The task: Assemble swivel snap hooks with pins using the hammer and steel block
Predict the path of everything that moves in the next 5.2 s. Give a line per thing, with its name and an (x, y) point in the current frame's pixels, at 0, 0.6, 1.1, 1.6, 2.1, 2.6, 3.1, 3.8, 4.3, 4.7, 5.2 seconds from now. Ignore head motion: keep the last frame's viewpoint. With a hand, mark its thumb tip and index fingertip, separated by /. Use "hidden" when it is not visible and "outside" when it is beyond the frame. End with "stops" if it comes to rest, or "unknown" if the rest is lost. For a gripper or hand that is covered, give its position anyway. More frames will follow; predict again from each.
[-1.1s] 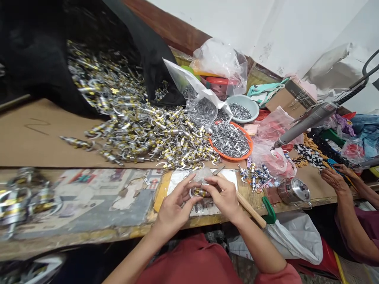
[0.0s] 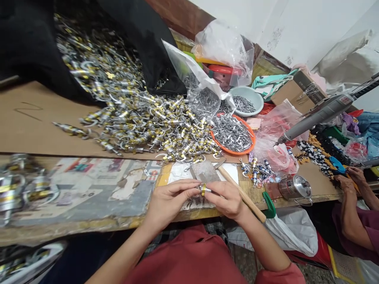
wooden-handled hammer: (240, 192) (240, 192) (240, 192) (240, 192) (240, 192) (240, 192) (240, 192) (240, 192) (240, 192) (232, 184) (231, 195)
left hand: (199, 188)/(200, 187) (190, 192)/(202, 189) (198, 189)/(199, 182) (197, 187)/(189, 166) (199, 186)/(193, 160) (199, 186)/(195, 161) stops
right hand: (211, 199)/(200, 199) (208, 196)/(200, 192) (201, 200)/(204, 193) (240, 151)/(235, 150) (239, 136)/(239, 141) (205, 181)/(203, 185) (205, 182)/(204, 186) (201, 183)/(200, 183) (201, 184)/(200, 184) (231, 175)/(230, 169) (236, 199)/(230, 184)

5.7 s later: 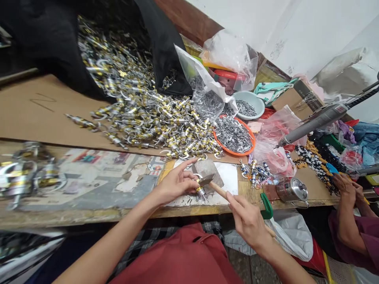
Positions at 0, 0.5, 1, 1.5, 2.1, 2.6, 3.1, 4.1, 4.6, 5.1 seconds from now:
wooden-handled hammer: (231, 199) (241, 186) (242, 193) stops
silver and gold swivel snap hook: (200, 189) (201, 187) (208, 185) (206, 184) (204, 181) (206, 183) (206, 187) (200, 188) stops
left hand: (201, 183)/(198, 160) (202, 183)/(202, 173) (203, 182)/(204, 186) (200, 183)/(205, 174) (202, 183)/(208, 174) (203, 181)/(205, 185) (204, 186)/(205, 177) (198, 182)/(199, 160) stops
right hand: (239, 207)/(228, 191) (235, 189)/(235, 177) (234, 147)/(229, 147) (228, 153)/(223, 153) (209, 183)/(208, 181) (213, 195)/(203, 193) (209, 192)/(203, 187) (239, 145)/(234, 143) (208, 178)/(202, 181) (199, 180)/(193, 177)

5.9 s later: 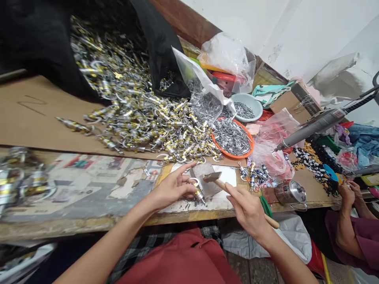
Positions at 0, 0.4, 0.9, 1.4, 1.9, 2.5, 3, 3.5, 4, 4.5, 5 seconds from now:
silver and gold swivel snap hook: (198, 192) (199, 193) (202, 191) (203, 188) (200, 185) (204, 189) (201, 188) (201, 193) stops
left hand: (199, 187)/(197, 164) (200, 187)/(198, 163) (200, 186)/(197, 188) (198, 188)/(202, 183) (200, 188)/(202, 173) (202, 191)/(203, 192) (202, 193)/(199, 173) (203, 192)/(198, 166) stops
right hand: (234, 199)/(226, 183) (228, 199)/(217, 185) (238, 156)/(235, 154) (238, 141)/(237, 140) (208, 185)/(200, 188) (212, 202)/(203, 201) (205, 197)/(201, 194) (236, 151)/(233, 150) (238, 144)/(236, 147) (240, 142)/(237, 141) (207, 182)/(198, 177)

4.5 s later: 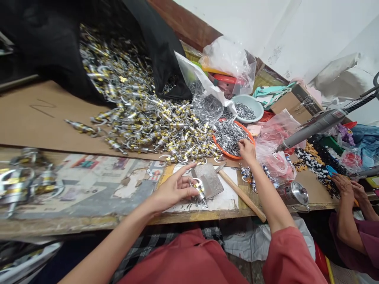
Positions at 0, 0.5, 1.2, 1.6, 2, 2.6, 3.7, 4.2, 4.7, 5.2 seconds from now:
wooden-handled hammer: (240, 193) (240, 193) (240, 193) (240, 193) (238, 190) (232, 201) (238, 187) stops
silver and gold swivel snap hook: (200, 192) (200, 193) (199, 192) (199, 191) (199, 192) (200, 194) (191, 180) (22, 159) hidden hidden
left hand: (200, 191)/(196, 165) (201, 190)/(197, 165) (202, 190)/(197, 165) (202, 190)/(198, 165) (201, 191)/(197, 165) (201, 191)/(197, 165) (195, 185)/(189, 159) (58, 152)/(14, 139) unknown
right hand: (240, 143)/(237, 142) (208, 183)/(199, 177) (207, 187)/(198, 186) (208, 195)/(195, 186) (231, 185)/(230, 176) (235, 203)/(224, 188) (233, 165)/(230, 161) (234, 149)/(231, 148) (235, 145)/(234, 146) (232, 150)/(231, 149)

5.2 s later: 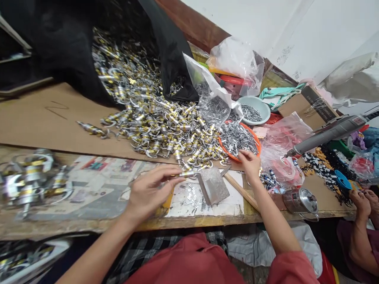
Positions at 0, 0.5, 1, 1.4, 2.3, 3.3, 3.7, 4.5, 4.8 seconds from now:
wooden-handled hammer: (244, 193) (244, 193) (244, 193) (244, 193) (244, 193) (244, 193) (244, 193) (244, 195) (246, 202)
silver and gold swivel snap hook: (187, 174) (204, 188) (209, 191) (209, 195) (205, 199) stops
left hand: (181, 178)/(182, 174) (207, 191)/(206, 170) (206, 188)/(208, 187) (207, 187)/(208, 191) (207, 192)/(203, 171) (205, 192)/(202, 167) stops
right hand: (238, 153)/(237, 152) (214, 186)/(210, 187) (217, 202)/(210, 197) (220, 204)/(210, 200) (241, 154)/(237, 153) (215, 188)/(205, 192) (210, 200)/(200, 198) (240, 191)/(240, 184) (243, 205)/(240, 190)

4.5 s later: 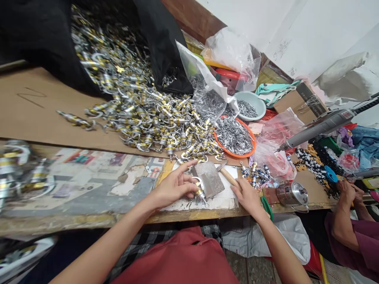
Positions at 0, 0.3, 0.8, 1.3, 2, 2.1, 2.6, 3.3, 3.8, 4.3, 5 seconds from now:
wooden-handled hammer: (239, 189) (241, 195) (232, 204) (243, 189) (244, 194) stops
silver and gold swivel snap hook: (200, 191) (200, 191) (199, 192) (201, 190) (206, 189) (206, 188) (207, 187) (208, 188) (205, 185) (208, 189) (210, 192)
left hand: (201, 186)/(198, 161) (201, 186)/(198, 161) (201, 186)/(198, 161) (201, 185)/(201, 168) (201, 186)/(204, 188) (202, 187)/(205, 188) (202, 187)/(206, 186) (204, 189)/(206, 182) (204, 189)/(209, 178) (206, 191)/(210, 189) (205, 190)/(207, 196)
right hand: (235, 185)/(236, 179) (239, 198)/(235, 184) (235, 208)/(227, 190) (235, 190)/(234, 177) (237, 148)/(233, 147) (235, 149)/(233, 147) (237, 146)/(237, 146) (237, 147)/(235, 145) (210, 186)/(204, 189) (215, 190)/(209, 189) (218, 199)/(208, 200)

